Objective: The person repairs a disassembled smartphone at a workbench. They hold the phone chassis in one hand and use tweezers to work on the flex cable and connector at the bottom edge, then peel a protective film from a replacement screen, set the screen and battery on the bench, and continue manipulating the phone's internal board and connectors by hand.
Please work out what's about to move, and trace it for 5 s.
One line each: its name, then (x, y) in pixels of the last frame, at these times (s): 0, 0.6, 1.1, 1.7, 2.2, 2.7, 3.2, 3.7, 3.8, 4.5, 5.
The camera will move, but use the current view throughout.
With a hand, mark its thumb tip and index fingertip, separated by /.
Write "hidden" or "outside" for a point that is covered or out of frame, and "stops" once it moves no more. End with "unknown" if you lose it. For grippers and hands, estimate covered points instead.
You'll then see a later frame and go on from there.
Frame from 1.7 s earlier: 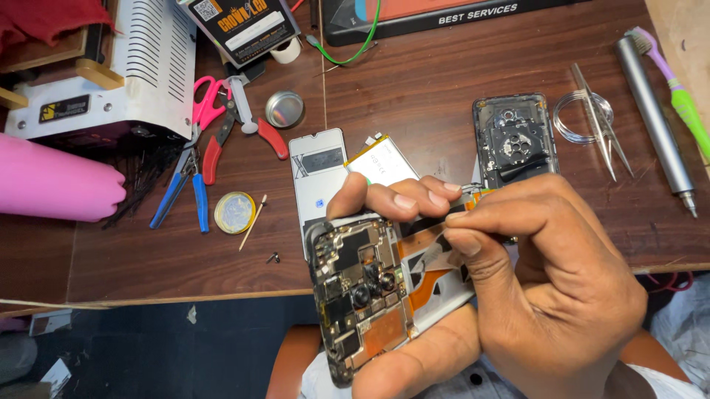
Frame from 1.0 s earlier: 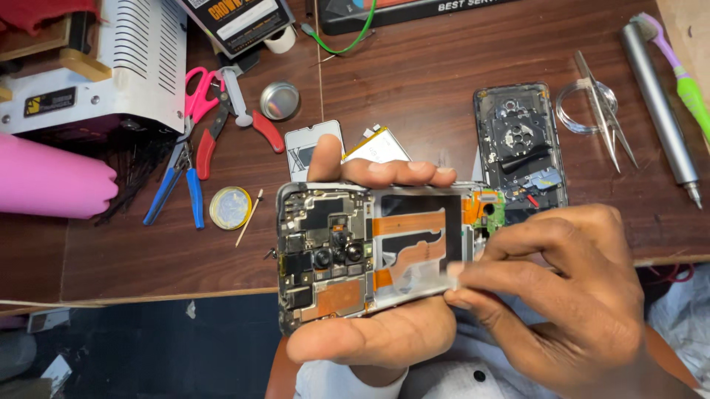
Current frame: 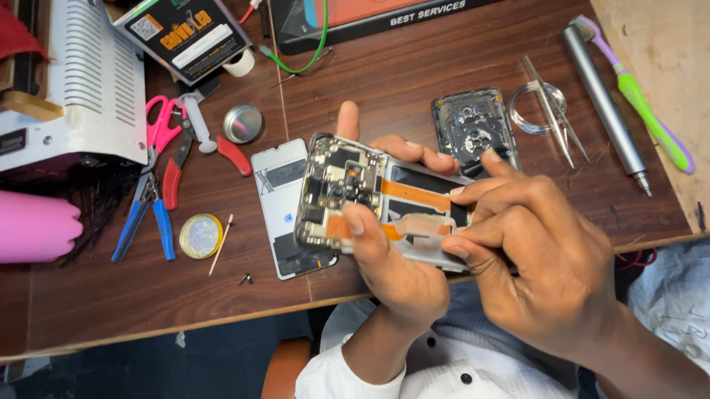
opened smartphone chassis with orange flex cables: (394, 207) (407, 213) (417, 227) (424, 227) (424, 212) (415, 221) (411, 216) (422, 222) (423, 222) (458, 236) (453, 238)
clear plastic film with black patches: (424, 219) (437, 216) (453, 216) (458, 210) (459, 204) (440, 233) (438, 203) (450, 228) (445, 222) (506, 272) (504, 270)
left hand: (342, 208)/(349, 116) (364, 214)/(359, 126) (390, 231)/(378, 132) (400, 221)/(391, 133) (397, 191)/(418, 125) (318, 209)/(414, 129) (349, 250)/(405, 128) (370, 261)/(416, 131) (369, 257)/(417, 130) (465, 221)/(474, 158) (455, 232)/(454, 142)
right hand: (444, 236)/(469, 236) (463, 211)/(493, 209) (482, 197)/(519, 198) (484, 180)/(512, 181) (490, 172)/(516, 170) (510, 232)/(499, 175) (427, 251)/(429, 214) (474, 235)/(453, 226) (463, 252)/(455, 231) (480, 239)/(483, 254) (502, 243)/(503, 260)

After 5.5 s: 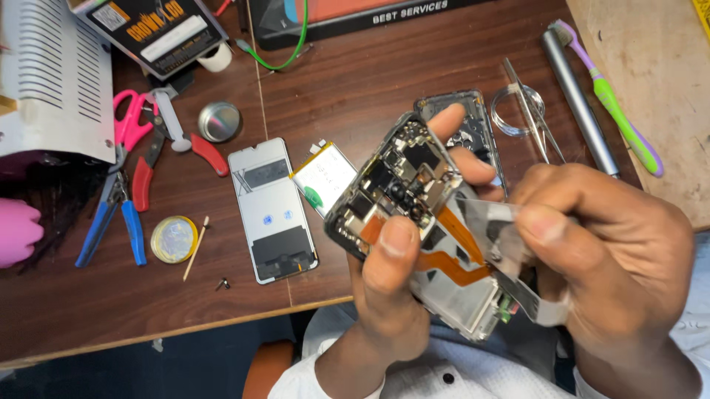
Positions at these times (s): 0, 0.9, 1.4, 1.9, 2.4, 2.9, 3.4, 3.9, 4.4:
opened smartphone chassis with orange flex cables: (427, 227) (429, 226) (419, 247) (411, 253) (405, 255) (403, 251) (399, 235) (366, 189) (406, 194)
clear plastic film with black patches: (510, 257) (480, 251) (480, 267) (493, 265) (506, 254) (511, 244) (505, 224) (422, 188) (429, 221)
left hand: (404, 224)/(441, 132) (444, 297)/(439, 148) (390, 229)/(419, 160) (381, 253)/(407, 165) (362, 251)/(393, 160) (358, 256)/(384, 159) (344, 243)/(370, 138) (269, 226)/(363, 134) (324, 193)/(419, 144)
right hand: (532, 209)/(521, 237) (458, 234)/(464, 236) (481, 215)/(476, 244) (515, 213)/(504, 230) (544, 208)/(524, 228) (563, 201)/(542, 222) (551, 166)/(532, 193) (538, 151)/(538, 122) (468, 224)/(467, 192)

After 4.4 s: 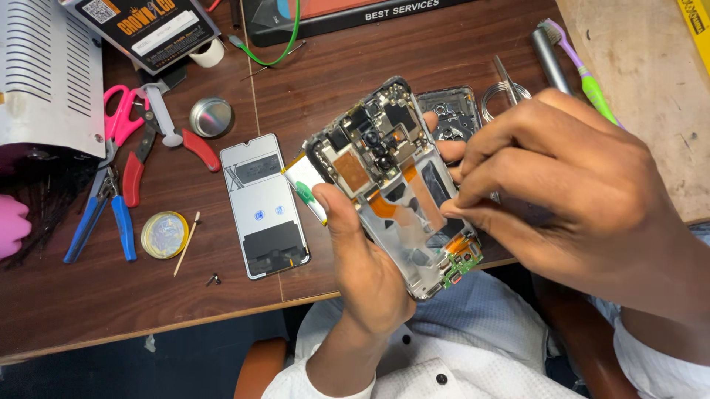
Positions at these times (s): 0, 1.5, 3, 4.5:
opened smartphone chassis with orange flex cables: (397, 188) (366, 198) (319, 283) (385, 180)
clear plastic film with black patches: (419, 216) (422, 257) (395, 305) (543, 111)
left hand: (315, 188)/(410, 139) (276, 229)/(376, 134) (244, 304)/(300, 196) (288, 161)/(397, 122)
right hand: (458, 219)/(457, 186) (450, 248)/(452, 232) (409, 299)/(426, 297) (525, 248)/(534, 205)

